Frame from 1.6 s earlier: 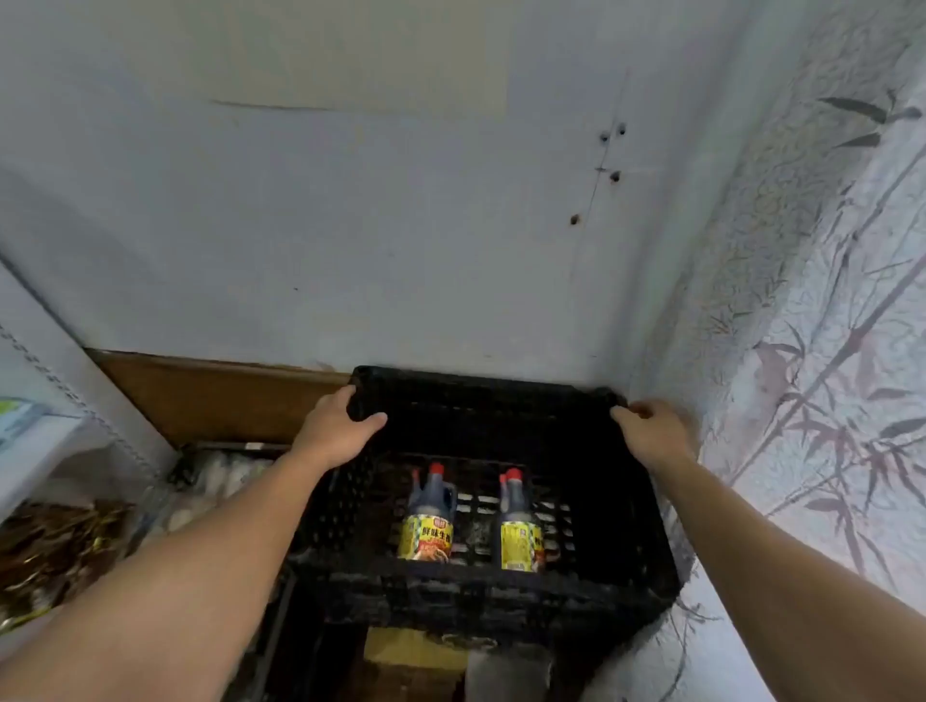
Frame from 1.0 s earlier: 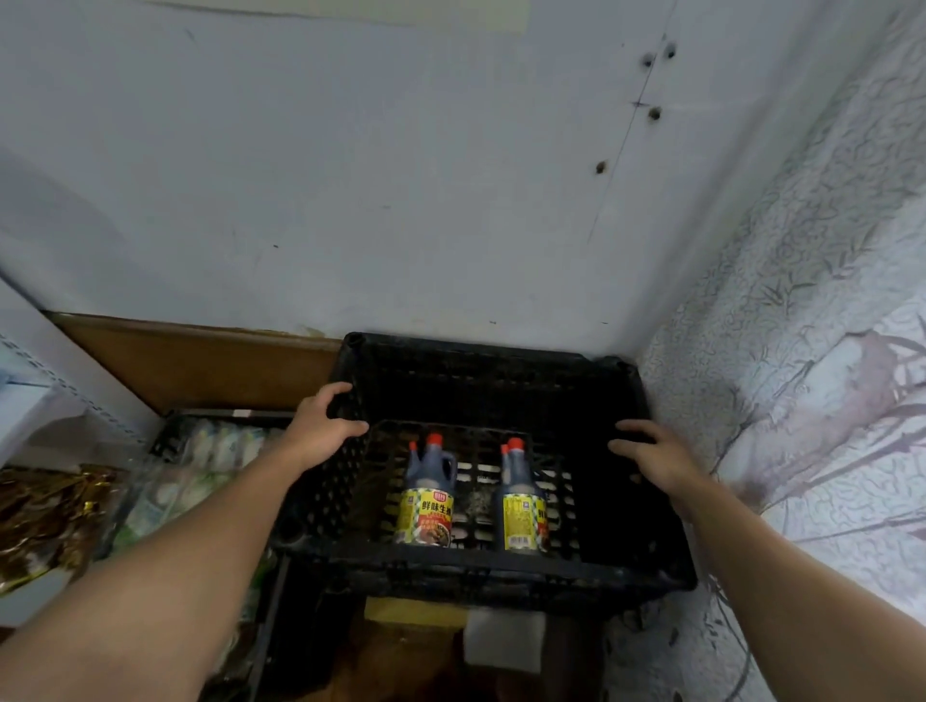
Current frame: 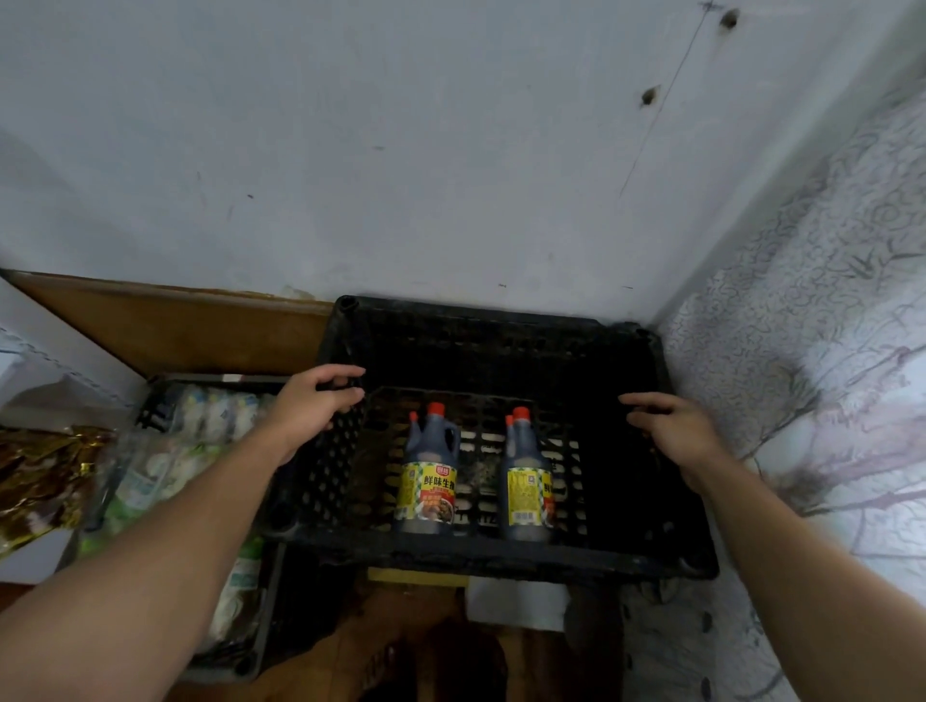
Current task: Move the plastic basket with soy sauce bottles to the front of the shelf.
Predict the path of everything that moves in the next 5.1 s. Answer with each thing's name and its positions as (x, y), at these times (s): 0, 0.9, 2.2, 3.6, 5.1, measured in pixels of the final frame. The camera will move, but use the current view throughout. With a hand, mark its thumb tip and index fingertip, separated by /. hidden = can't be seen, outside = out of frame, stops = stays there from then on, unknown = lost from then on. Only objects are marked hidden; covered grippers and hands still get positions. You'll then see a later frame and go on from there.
black plastic basket: (489, 441) (393, 521) hidden hidden hidden
left hand: (361, 386)/(366, 368) (222, 453)/(231, 440) unknown
right hand: (626, 416)/(616, 398) (566, 469)/(572, 444) outside unknown

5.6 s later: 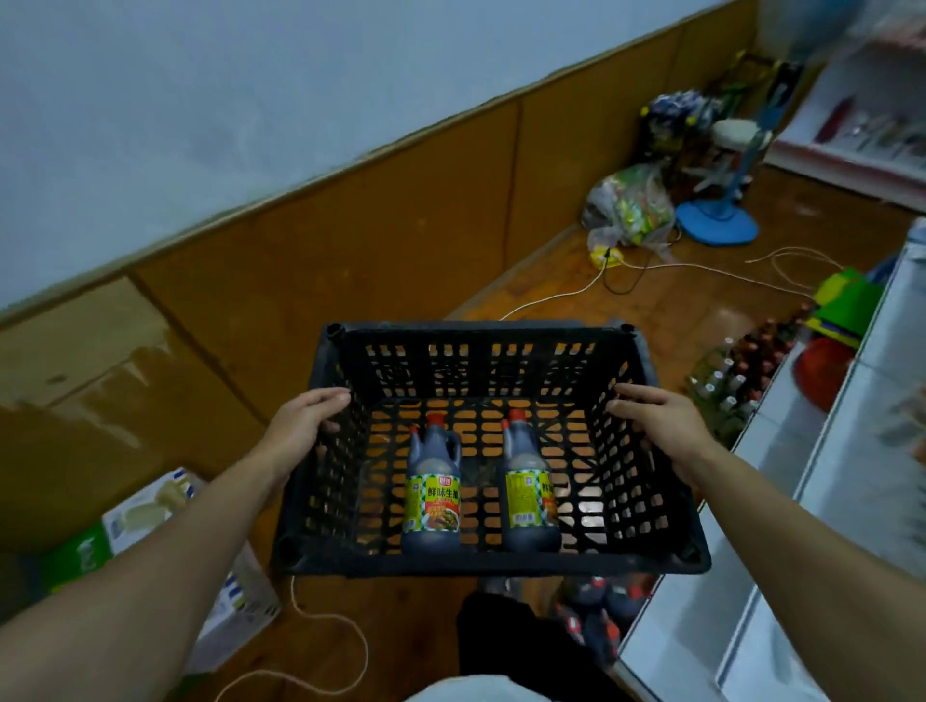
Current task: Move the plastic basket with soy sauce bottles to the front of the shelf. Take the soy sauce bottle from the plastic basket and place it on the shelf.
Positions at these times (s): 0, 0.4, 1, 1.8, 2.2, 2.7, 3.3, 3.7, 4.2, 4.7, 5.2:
black plastic basket: (488, 449) (564, 316) (637, 243) (719, 301) (707, 348) (679, 406) (674, 450) (674, 454) (672, 456) (673, 457) (673, 449)
red-capped soy sauce jug: (433, 489) (433, 489) (433, 489) (433, 489) (433, 489) (433, 489) (433, 489) (433, 489) (433, 489) (433, 489) (649, 454)
red-capped soy sauce jug: (528, 486) (528, 486) (528, 486) (528, 486) (528, 486) (528, 486) (528, 486) (528, 486) (528, 486) (528, 486) (598, 519)
left hand: (342, 392)/(350, 391) (464, 258)/(468, 262) (597, 197)/(603, 203) (712, 273)/(717, 280) (720, 323)/(725, 329) (696, 382)/(700, 387) (698, 420)/(700, 426) (699, 428)/(702, 433) (696, 433)/(697, 437) (688, 431)/(697, 433) (646, 456)/(663, 454)
right hand: (608, 400)/(612, 383) (674, 316)/(680, 308) (730, 296)/(751, 303) (753, 386)/(767, 404) (692, 425)/(701, 442) (661, 457)/(655, 481) (645, 508)/(647, 522) (645, 514)/(648, 529) (645, 510)/(646, 529) (646, 506)/(641, 528) (632, 465)/(622, 503)

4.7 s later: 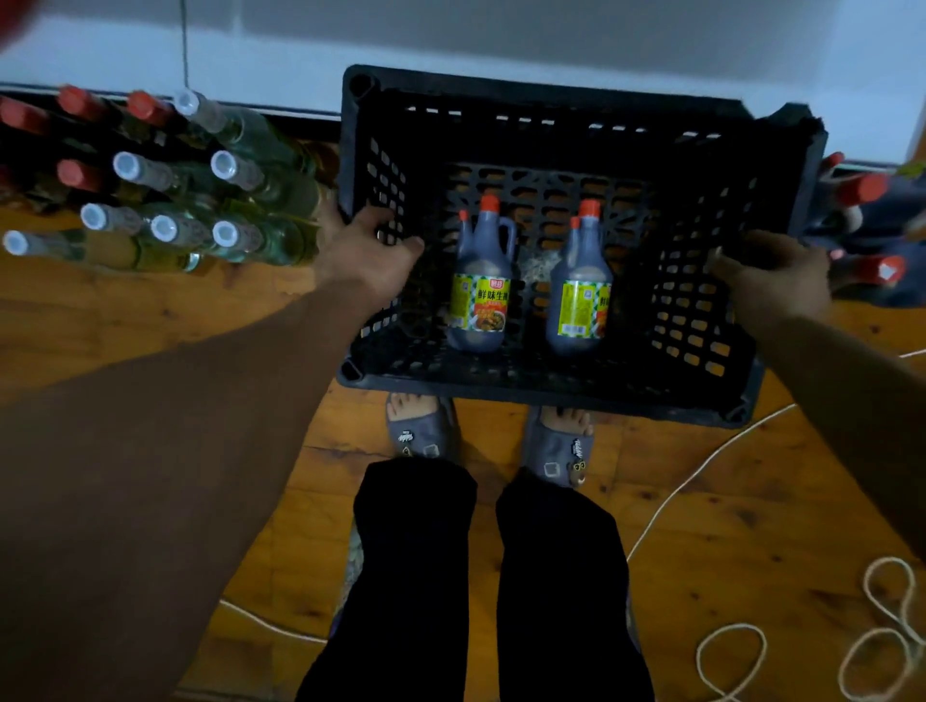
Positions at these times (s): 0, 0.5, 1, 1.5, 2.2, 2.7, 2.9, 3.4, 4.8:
black plastic basket: (569, 246) (560, 203) stops
red-capped soy sauce jug: (482, 282) (484, 279) (479, 274) (471, 219) hidden hidden hidden hidden hidden
red-capped soy sauce jug: (580, 287) (580, 283) (584, 278) (597, 221) hidden hidden hidden hidden hidden
left hand: (417, 232)/(389, 209) (507, 288)/(450, 250) (512, 290)/(459, 271) (525, 252)/(448, 209) unknown
right hand: (707, 249)/(739, 234) (552, 306)/(616, 280) (542, 304)/(598, 291) (538, 280)/(608, 238) unknown

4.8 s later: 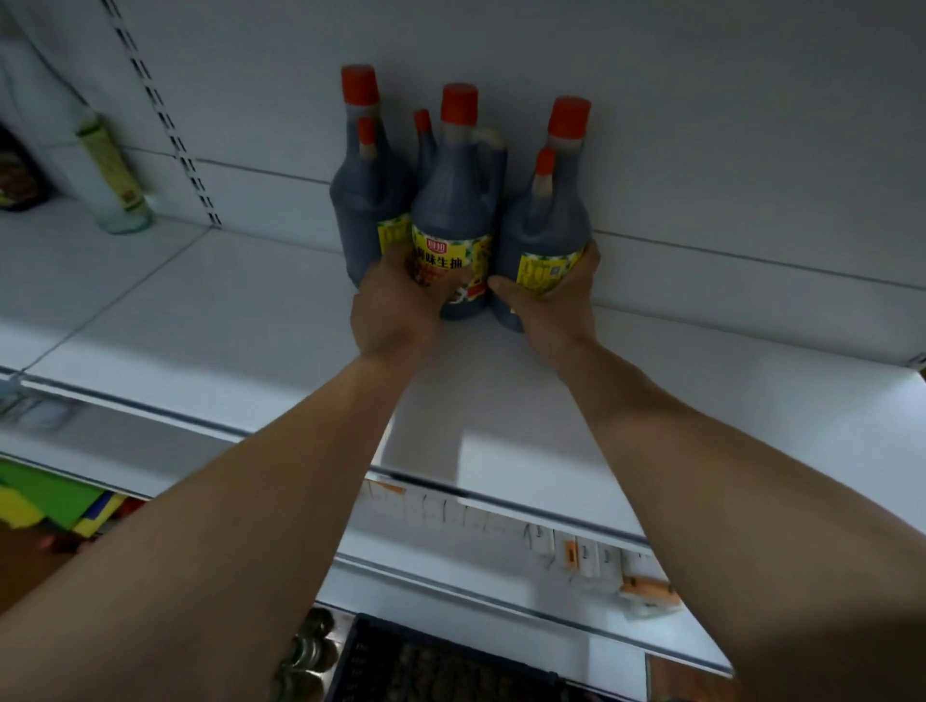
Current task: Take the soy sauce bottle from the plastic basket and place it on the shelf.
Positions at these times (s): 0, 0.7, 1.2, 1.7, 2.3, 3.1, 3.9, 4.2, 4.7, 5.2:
red-capped soy sauce jug: (453, 217) (455, 214) (462, 197) stops
left hand: (463, 265)/(425, 255) (461, 273)/(433, 257) (489, 337)/(486, 330) (596, 670)/(588, 655) outside outside outside outside outside outside
right hand: (493, 284)/(575, 235) (491, 302)/(570, 257) (542, 368)/(571, 335) (678, 701)/(642, 639) outside outside outside outside outside outside

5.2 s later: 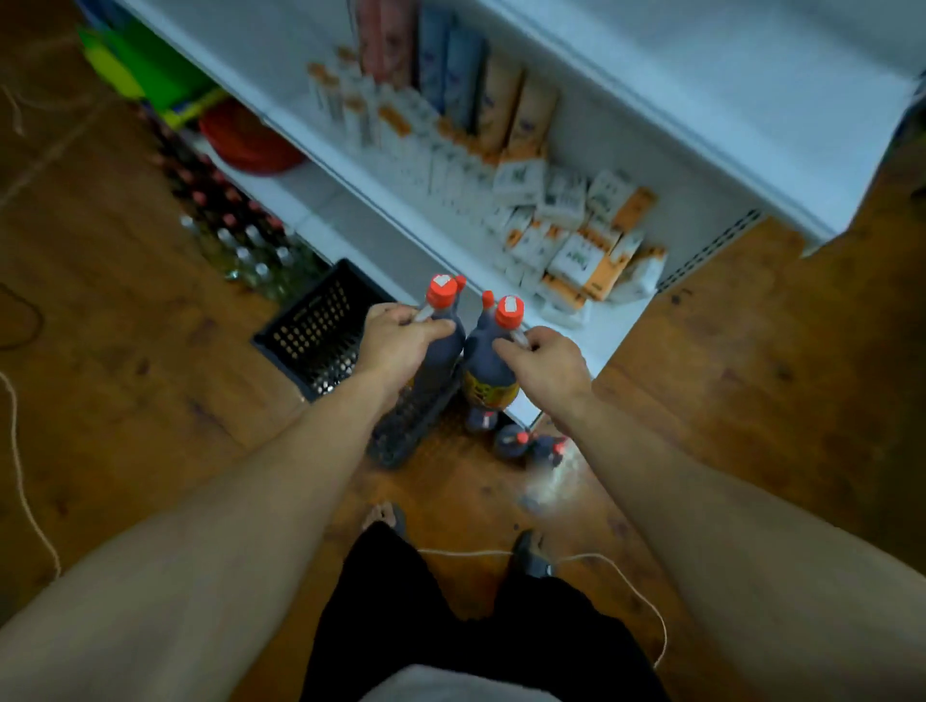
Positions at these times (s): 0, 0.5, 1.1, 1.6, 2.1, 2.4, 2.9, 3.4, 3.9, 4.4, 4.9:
red-capped soy sauce jug: (437, 344) (353, 28) outside outside outside outside outside outside outside outside outside
red-capped soy sauce jug: (493, 359) (509, 33) outside outside outside outside outside outside outside outside outside
left hand: (459, 326)/(436, 340) outside outside outside outside outside outside outside outside outside outside
right hand: (501, 340)/(519, 360) outside/(570, 9) outside outside outside outside outside outside outside outside outside

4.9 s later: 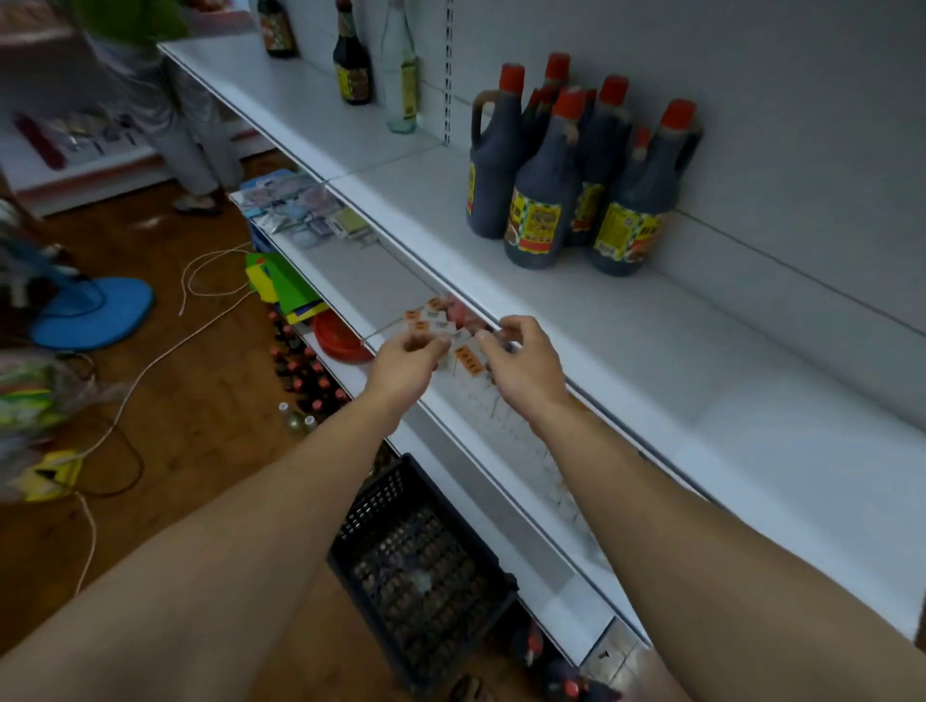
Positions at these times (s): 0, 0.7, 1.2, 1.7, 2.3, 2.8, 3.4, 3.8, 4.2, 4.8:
red-capped soy sauce jug: hidden (527, 645) (527, 645) (527, 645) (520, 677) (508, 665) (443, 603) (478, 418) (508, 289) (479, 225)
red-capped soy sauce jug: hidden (560, 688) (560, 688) (560, 688) outside outside (528, 653) (595, 459) (647, 332) (624, 286)
left hand: (447, 334)/(446, 342) (487, 629)/(474, 621) outside/(530, 677) (542, 677)/(530, 660) (532, 694)/(527, 686) (524, 691)/(519, 680) (480, 605)/(468, 580) (493, 383)/(501, 372) (526, 254)/(510, 242) (486, 187)/(467, 170)
right hand: (479, 330)/(495, 323) (500, 591)/(516, 572) outside/(582, 696) (551, 689)/(551, 696) outside outside (527, 585)/(561, 618) (627, 377)/(662, 414) (666, 264)/(679, 288) (631, 238)/(664, 253)

